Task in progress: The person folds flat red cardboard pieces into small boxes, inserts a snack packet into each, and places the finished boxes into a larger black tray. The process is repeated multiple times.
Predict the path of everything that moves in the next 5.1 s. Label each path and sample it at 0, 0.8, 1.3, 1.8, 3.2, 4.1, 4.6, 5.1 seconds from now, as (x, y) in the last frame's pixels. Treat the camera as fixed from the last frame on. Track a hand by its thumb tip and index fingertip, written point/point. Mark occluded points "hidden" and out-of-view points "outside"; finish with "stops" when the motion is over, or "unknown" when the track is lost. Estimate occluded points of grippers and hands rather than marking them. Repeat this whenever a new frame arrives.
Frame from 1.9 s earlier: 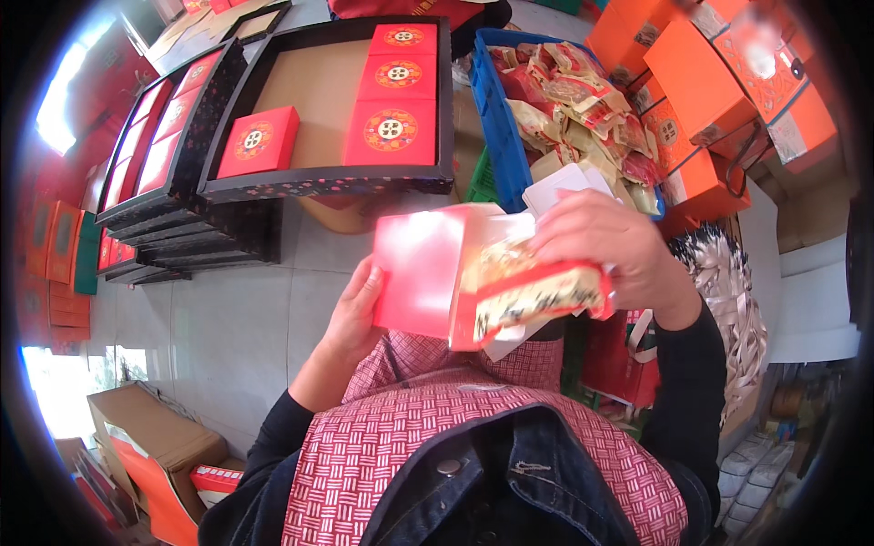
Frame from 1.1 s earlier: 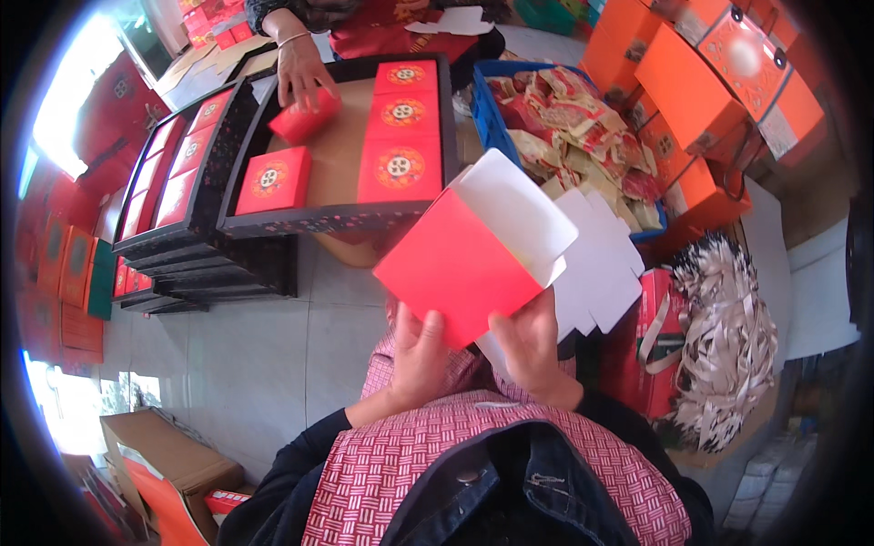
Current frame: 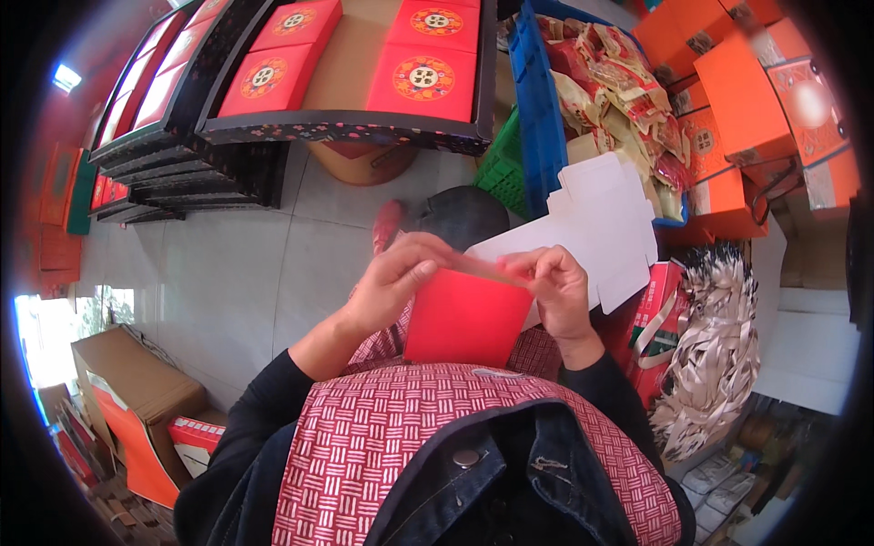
red cardboard box with round emblem: (467, 314) (459, 313) (458, 317) (467, 310) (460, 317) (471, 184) (428, 40) outside
left hand: (431, 264)/(446, 266) (440, 282)/(435, 228) (437, 285)/(442, 244) (434, 283)/(440, 269) (428, 280)/(446, 277) (395, 204)/(416, 198) (347, 125)/(371, 117) (338, 15)/(324, 0)
right hand: (529, 274)/(522, 271) (491, 267)/(476, 248) (488, 274)/(476, 256) (519, 247)/(511, 232) (528, 287)/(520, 285) (475, 248)/(473, 215) (474, 90)/(478, 71) outside

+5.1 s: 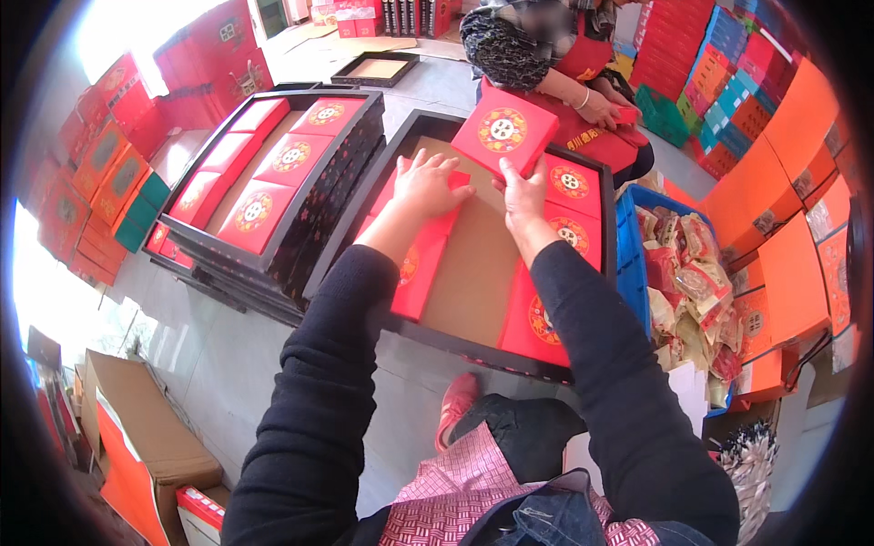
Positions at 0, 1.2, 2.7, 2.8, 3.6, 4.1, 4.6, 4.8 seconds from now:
red cardboard box with round emblem: (504, 132) (499, 164) (431, 150) stops
red and white folding cardboard box: (683, 399) (683, 399) (683, 399) (683, 399) (683, 399) (639, 443) (634, 431) (628, 423)
left hand: (467, 192)/(451, 165) (455, 213)/(446, 174) (403, 140)/(410, 111) (418, 149)/(440, 109) (575, 477)/(593, 473) (544, 479)/(570, 468) (576, 487)/(578, 481) (583, 482)/(577, 482)
right hand: (501, 158)/(527, 144) (517, 172)/(535, 167) (608, 288)/(596, 279) (634, 330)/(624, 321) outside (563, 512)/(570, 510) (591, 506)/(591, 505) (607, 500)/(607, 503)

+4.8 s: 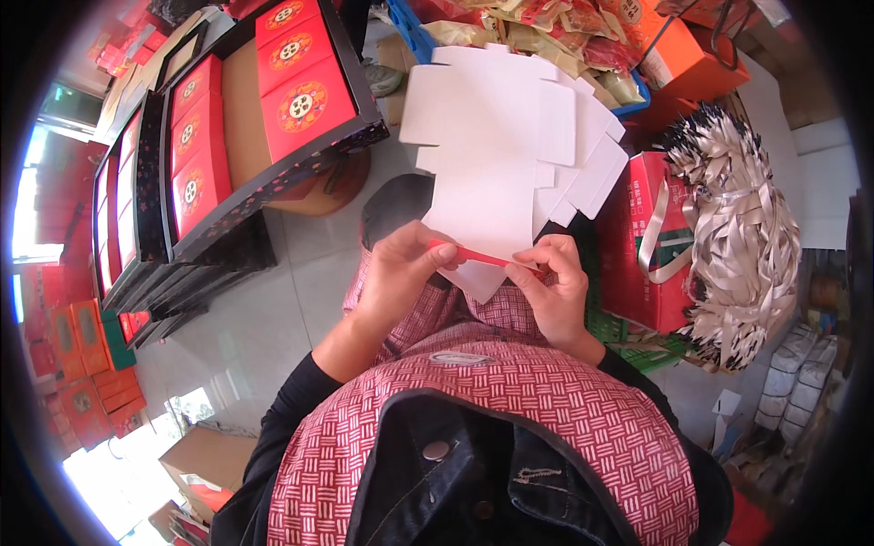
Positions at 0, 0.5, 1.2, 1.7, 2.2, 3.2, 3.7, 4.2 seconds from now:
red and white folding cardboard box: (488, 157) (508, 167) (524, 238) (508, 252) (502, 252) (501, 280) (494, 289) (488, 293)
left hand: (452, 249)/(450, 252) (402, 220)/(432, 223) (425, 265)/(425, 290) (422, 277)/(425, 302) (472, 251)/(460, 265) (482, 313)/(491, 256) (478, 308)/(477, 282) (476, 308)/(473, 270)
right hand: (516, 260)/(522, 264) (547, 276)/(521, 280) (601, 153)/(560, 155) (596, 180)/(556, 195) (534, 175)/(511, 200) (511, 234)/(495, 250) (499, 255)/(477, 241) (494, 267)/(474, 246)

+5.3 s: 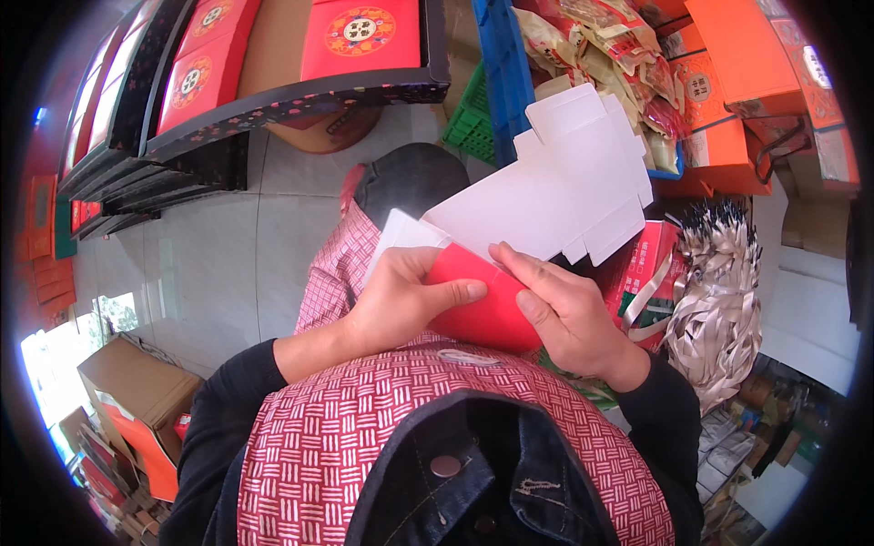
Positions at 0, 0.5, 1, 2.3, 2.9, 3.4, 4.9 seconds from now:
red and white folding cardboard box: (475, 293) (470, 290) (477, 293) (475, 301) (516, 225) (478, 253) (489, 219)
left hand: (478, 286)/(479, 276) (467, 270)/(473, 262) (474, 279)/(474, 271) (479, 291)/(480, 271) (476, 175)/(445, 96) (449, 212)/(445, 175) (470, 149)/(470, 151)
right hand: (522, 296)/(504, 248) (524, 297)/(512, 265) (515, 293)/(510, 271) (508, 311)/(510, 228) (553, 243)/(545, 210) (547, 239)/(555, 205) (542, 190)/(535, 170)

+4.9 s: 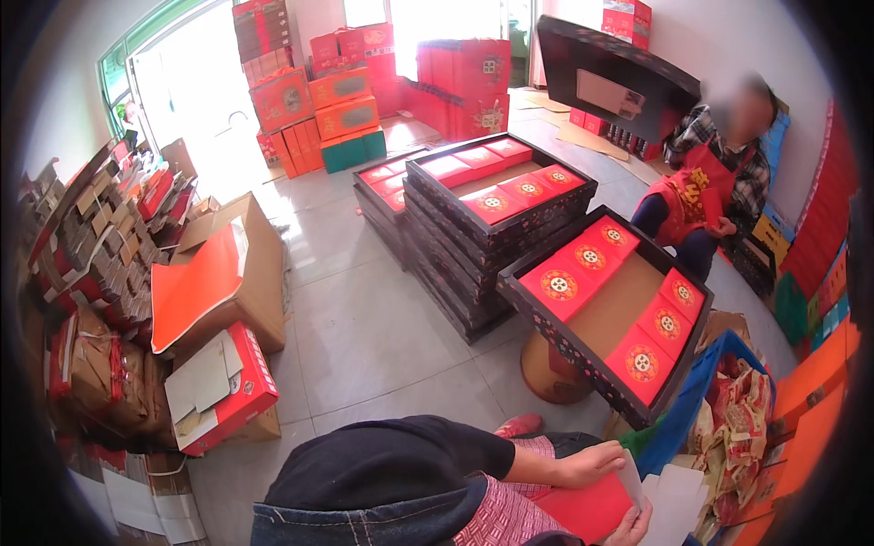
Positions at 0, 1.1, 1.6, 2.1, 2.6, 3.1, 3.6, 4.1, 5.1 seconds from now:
red and white folding cardboard box: (590, 505) (582, 509) (583, 511) (577, 511) (572, 517) (575, 516) (573, 518) stops
left hand: (621, 463)/(618, 465) (608, 456)/(614, 464) (602, 463)/(607, 469) (600, 465)/(601, 472) (598, 475)/(604, 476) (598, 480)/(610, 464) (592, 487)/(606, 478) (590, 476)/(599, 473) (590, 482)/(596, 477)
right hand: (632, 508)/(636, 498) (646, 520)/(652, 501) (654, 517)/(656, 507) (622, 519)/(622, 516) (619, 504)/(617, 508) (617, 501)/(621, 483) (614, 503)/(617, 489) (619, 522)/(620, 517) (613, 529)/(610, 526)

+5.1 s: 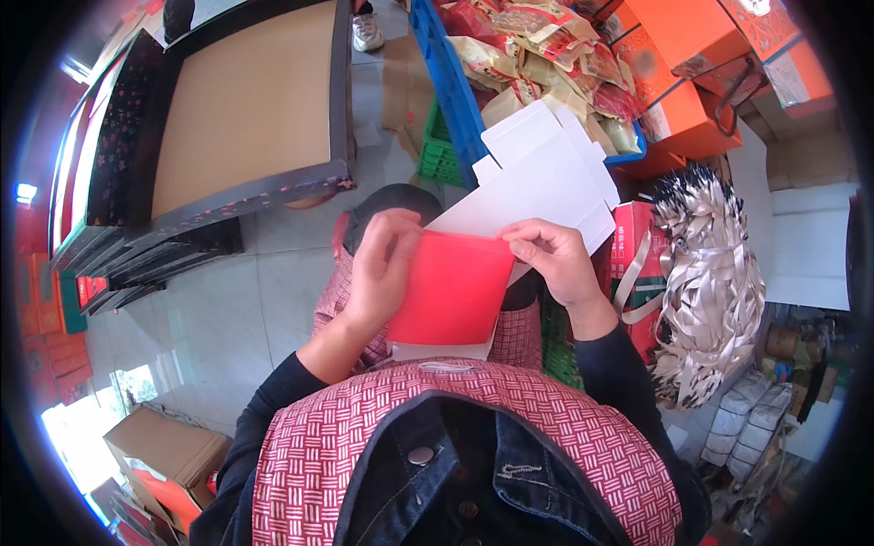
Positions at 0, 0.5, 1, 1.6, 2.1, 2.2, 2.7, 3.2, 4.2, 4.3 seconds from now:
red and white folding cardboard box: (451, 289) (445, 292) (445, 294) (439, 293) (436, 288) (432, 291) (424, 300) (388, 272) (393, 220) (390, 219)
left hand: (420, 242)/(418, 231) (491, 250)/(492, 239) (491, 251)/(490, 243) (488, 248)/(487, 243) (410, 239)/(415, 228) (404, 240)/(409, 226) (395, 277)/(401, 254) (357, 234)/(368, 165) (330, 226)/(335, 196) (325, 227)/(328, 196)
right hand: (513, 243)/(506, 243) (499, 233)/(495, 229) (505, 233)/(496, 227) (501, 257)/(498, 245) (474, 272)/(488, 235) (471, 277)/(487, 242) (462, 279)/(478, 253) (460, 202)/(472, 155) (543, 165)/(544, 141) (528, 172)/(534, 146)

